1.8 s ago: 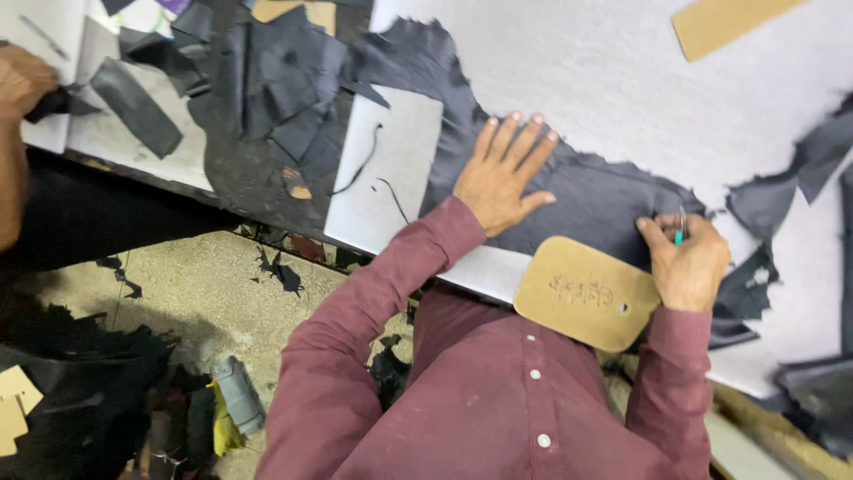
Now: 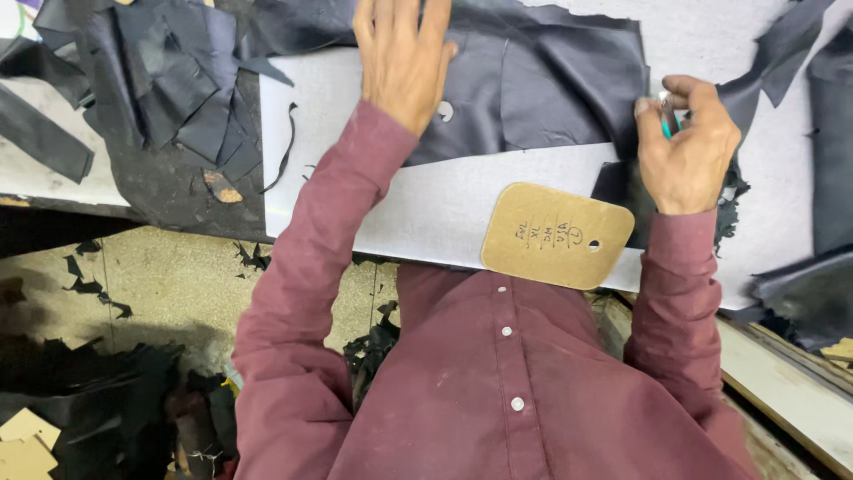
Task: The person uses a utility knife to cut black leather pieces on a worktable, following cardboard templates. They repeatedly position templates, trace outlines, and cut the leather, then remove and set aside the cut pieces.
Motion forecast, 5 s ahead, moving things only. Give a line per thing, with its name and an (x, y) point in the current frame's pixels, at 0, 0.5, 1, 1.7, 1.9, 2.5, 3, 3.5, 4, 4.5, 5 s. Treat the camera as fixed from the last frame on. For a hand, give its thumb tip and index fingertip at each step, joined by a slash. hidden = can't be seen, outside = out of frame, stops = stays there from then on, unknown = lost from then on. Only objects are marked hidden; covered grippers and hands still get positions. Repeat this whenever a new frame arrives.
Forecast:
teal utility knife: (668, 117) (635, 212) (539, 240) (464, 243) (464, 243) (565, 247) (600, 221) (617, 249) (716, 205) (797, 249) hidden
ragged black leather hide with small hole: (513, 87) (516, 115) (516, 115) (516, 115) (516, 115) (516, 115) (516, 115) (516, 115) (522, 94) (568, 109) (781, 131)
left hand: (452, 51)/outside (514, 243)/(509, 210) (530, 291)/(547, 285) (393, 214)/(391, 202) (393, 216)/(388, 202) (539, 275)/(551, 279) (575, 252)/(575, 264) (562, 268)/(564, 257) (416, 90)/(380, 87) (420, 109)/(393, 125) unknown
right hand: (654, 109)/(673, 91) (643, 201)/(643, 166) (548, 227)/(520, 217) (452, 239)/(467, 242) (453, 246)/(473, 251) (581, 240)/(542, 221) (597, 231)/(562, 211) (631, 242)/(603, 218) (685, 215)/(703, 221) (814, 193)/(810, 194) (766, 139)/(781, 144)

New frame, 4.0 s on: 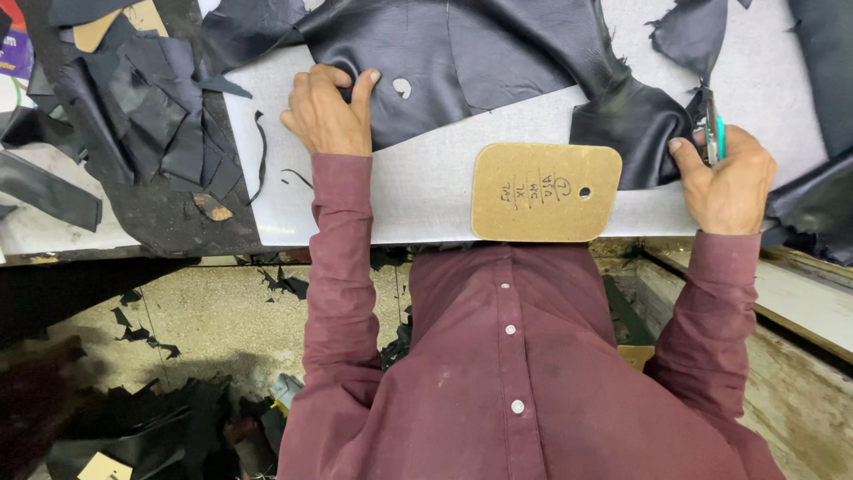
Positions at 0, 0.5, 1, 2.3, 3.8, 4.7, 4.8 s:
teal utility knife: (713, 131) (808, 157) hidden (628, 216) (674, 51) (616, 96) (615, 96)
rounded rectangular cardboard template: (545, 192) (545, 192) (545, 192) (545, 194) (524, 32) (518, 35) (517, 37)
ragged black leather hide with small hole: (480, 56) (525, 59) (762, 32) (484, 37) outside stops
left hand: (377, 78)/(342, 82) (382, 94)/(359, 115) unknown
right hand: (681, 148)/(703, 151) (813, 91)/(811, 94) (750, 47)/(768, 48) (602, 206)/(624, 188) (628, 66)/(640, 41) (599, 93)/(605, 64) (598, 93)/(603, 63)

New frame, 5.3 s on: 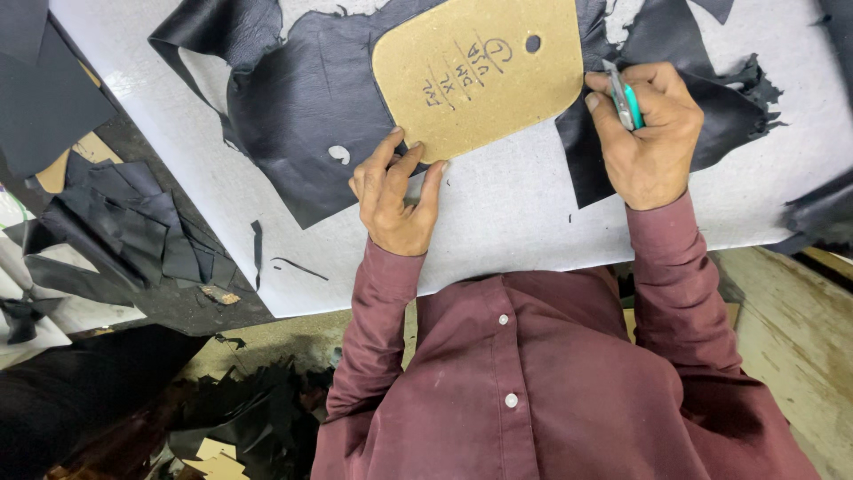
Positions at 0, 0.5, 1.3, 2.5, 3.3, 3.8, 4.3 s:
teal utility knife: (625, 100) (660, 83) (593, 109) outside hidden hidden outside
left hand: (444, 168)/(420, 148) (390, 109)/(366, 81) (354, 44)/(338, 17) (539, 118)/(498, 52) (546, 117)/(505, 56) (537, 121)/(496, 60) (530, 114)/(527, 9)
right hand: (599, 102)/(596, 86) (623, 89)/(636, 57) (554, 119)/(573, 77) (527, 8)/outside (443, 30)/(393, 6) outside outside

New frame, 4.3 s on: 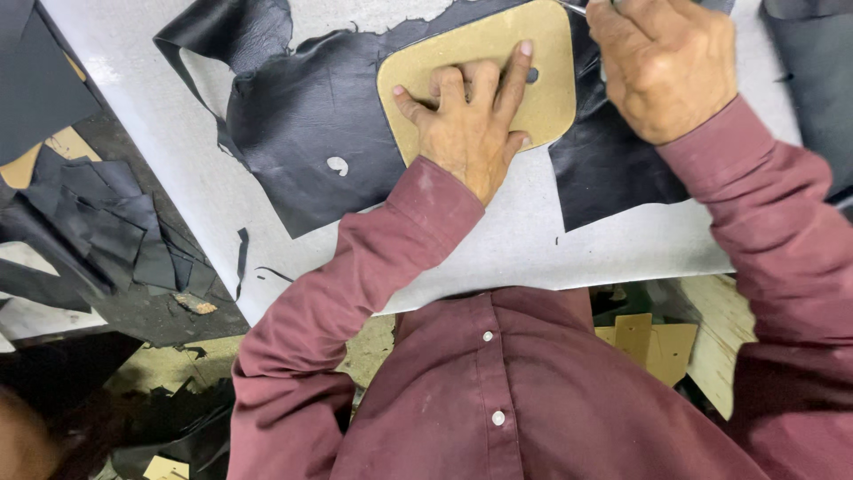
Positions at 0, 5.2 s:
teal utility knife: (586, 12) outside
ragged black leather hide with small hole: (357, 120) (373, 83)
left hand: (520, 140)/(524, 43) (342, 20)/outside
right hand: (618, 32)/(601, 11) outside

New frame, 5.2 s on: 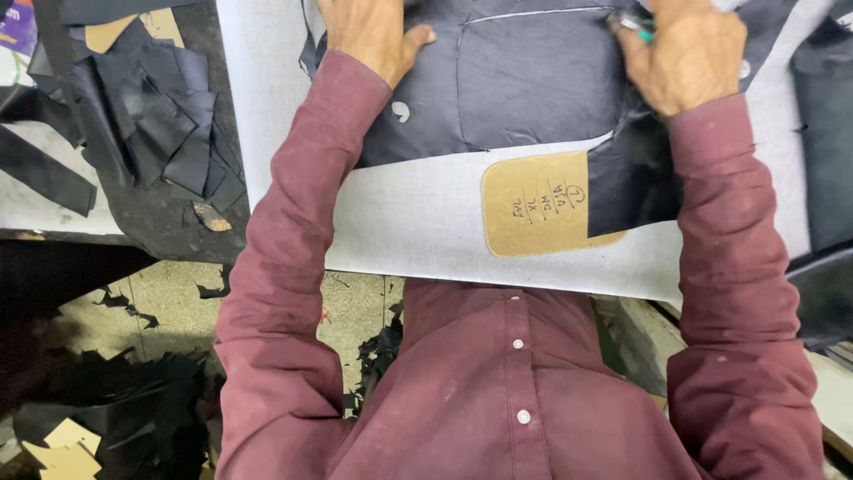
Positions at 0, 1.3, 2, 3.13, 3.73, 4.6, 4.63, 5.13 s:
teal utility knife: (634, 28) (686, 107) (545, 203) (576, 178) (549, 275) (727, 174) (748, 168) (685, 291)
rounded rectangular cardboard template: (553, 203) (553, 203) (548, 215) hidden (252, 102) stops
ragged black leather hide with small hole: (433, 93) (359, 54) (657, 141) (544, 108) (501, 188) (583, 116) (584, 108) (587, 206)
rounded black leather panel: (537, 80) (575, 68) (414, 136) hidden (241, 36) stops
left hand: (428, 31)/outside (513, 75)/outside (376, 135)/(350, 108) (47, 10)/outside (448, 200)/(419, 141) (523, 66)/(505, 75) (528, 43)/(506, 65) (533, 222)/(522, 183)
right hand: (612, 35)/(634, 6) (615, 95)/(642, 90) (532, 226)/(544, 160) (557, 161)/(594, 147) (527, 247)/(546, 222) (788, 99)/(802, 97) (819, 88)/(837, 82) (675, 250)/(699, 239)

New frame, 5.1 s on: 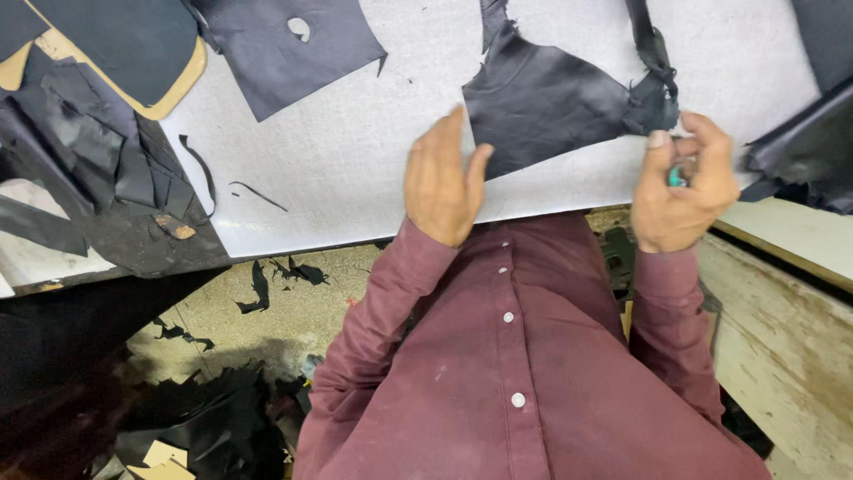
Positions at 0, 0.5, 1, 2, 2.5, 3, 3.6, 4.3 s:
teal utility knife: (678, 175) (626, 176) outside outside outside outside outside outside
ragged black leather hide with small hole: (540, 107) (547, 77) stops
folded dark leather sheet: (810, 133) (810, 133) (852, 36) outside stops
left hand: (491, 143)/(458, 99) (605, 208)/(602, 101) (544, 183)/(513, 95) (650, 149)/(644, 61) (821, 83)/outside outside unknown
right hand: (658, 132)/(681, 111) (621, 157)/(648, 110) (850, 103)/outside outside outside outside outside outside

